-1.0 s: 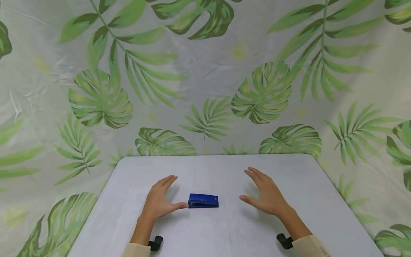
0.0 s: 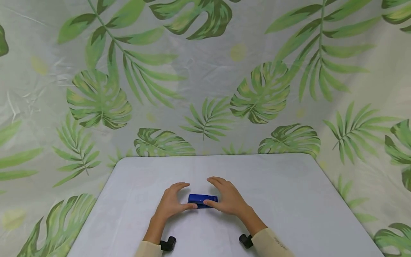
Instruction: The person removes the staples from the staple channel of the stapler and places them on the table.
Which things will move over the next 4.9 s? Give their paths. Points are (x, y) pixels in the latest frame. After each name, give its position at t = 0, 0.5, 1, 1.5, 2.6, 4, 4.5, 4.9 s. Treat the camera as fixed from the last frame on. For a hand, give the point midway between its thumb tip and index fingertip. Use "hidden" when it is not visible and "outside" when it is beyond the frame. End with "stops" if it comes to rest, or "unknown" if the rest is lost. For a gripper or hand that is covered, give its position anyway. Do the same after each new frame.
right hand: (208, 189) (200, 196) (196, 198) (194, 197) (208, 188) (227, 187) (233, 189) (236, 191)

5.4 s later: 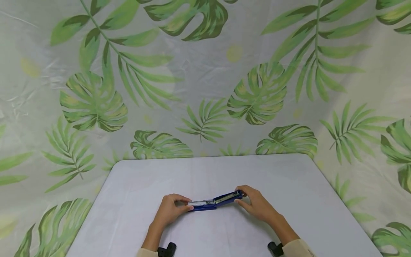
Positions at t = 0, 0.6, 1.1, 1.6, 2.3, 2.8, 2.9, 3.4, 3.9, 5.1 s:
blue stapler: (210, 204) (210, 204) (210, 204) (210, 205) (204, 206) (202, 206) (202, 206) (202, 207) (204, 206) (211, 204)
silver staple strip: (201, 203) (201, 203) (201, 203) (201, 203) (201, 203) (201, 203) (201, 203) (201, 202) (203, 201) (220, 193)
right hand: (237, 194) (238, 196) (236, 194) (218, 197) (209, 205) (206, 202) (206, 202) (205, 201) (208, 199) (225, 193)

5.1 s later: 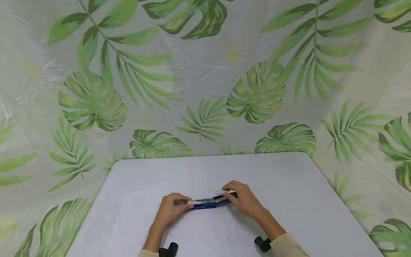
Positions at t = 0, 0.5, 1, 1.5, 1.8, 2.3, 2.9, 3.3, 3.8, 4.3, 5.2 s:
silver staple strip: (220, 192) (230, 189) (243, 187) (248, 190) (251, 193) (253, 198) stops
right hand: (225, 191) (236, 189) (248, 186) (253, 189) (255, 192) (257, 196) (257, 199) (258, 199) (253, 190) (237, 186) (207, 196)

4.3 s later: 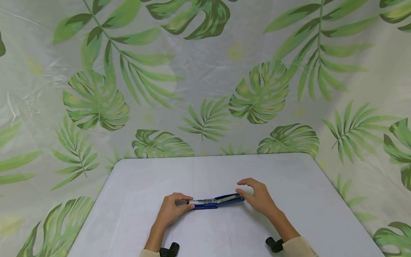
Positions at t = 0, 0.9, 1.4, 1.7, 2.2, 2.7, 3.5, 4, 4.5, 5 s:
blue stapler: (213, 203) (205, 205) (199, 206) (198, 206) (229, 198) (231, 198) (230, 199) (233, 198) (208, 204) (212, 203)
silver staple strip: (194, 202) (194, 202) (194, 202) (194, 202) (194, 202) (194, 202) (193, 201) (196, 200) (209, 194) (227, 187)
right hand: (239, 186) (209, 196) (202, 201) (201, 202) (200, 203) (198, 201) (197, 201) (201, 198) (213, 194) (230, 187)

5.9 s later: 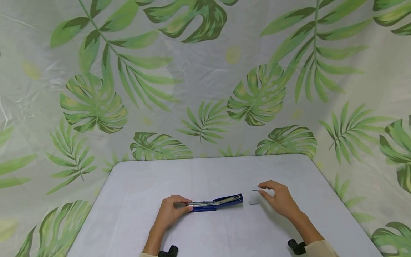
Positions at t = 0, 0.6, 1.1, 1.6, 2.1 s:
silver staple strip: (256, 188) (267, 197) (265, 199) stops
right hand: (261, 188) (271, 195) (270, 198) stops

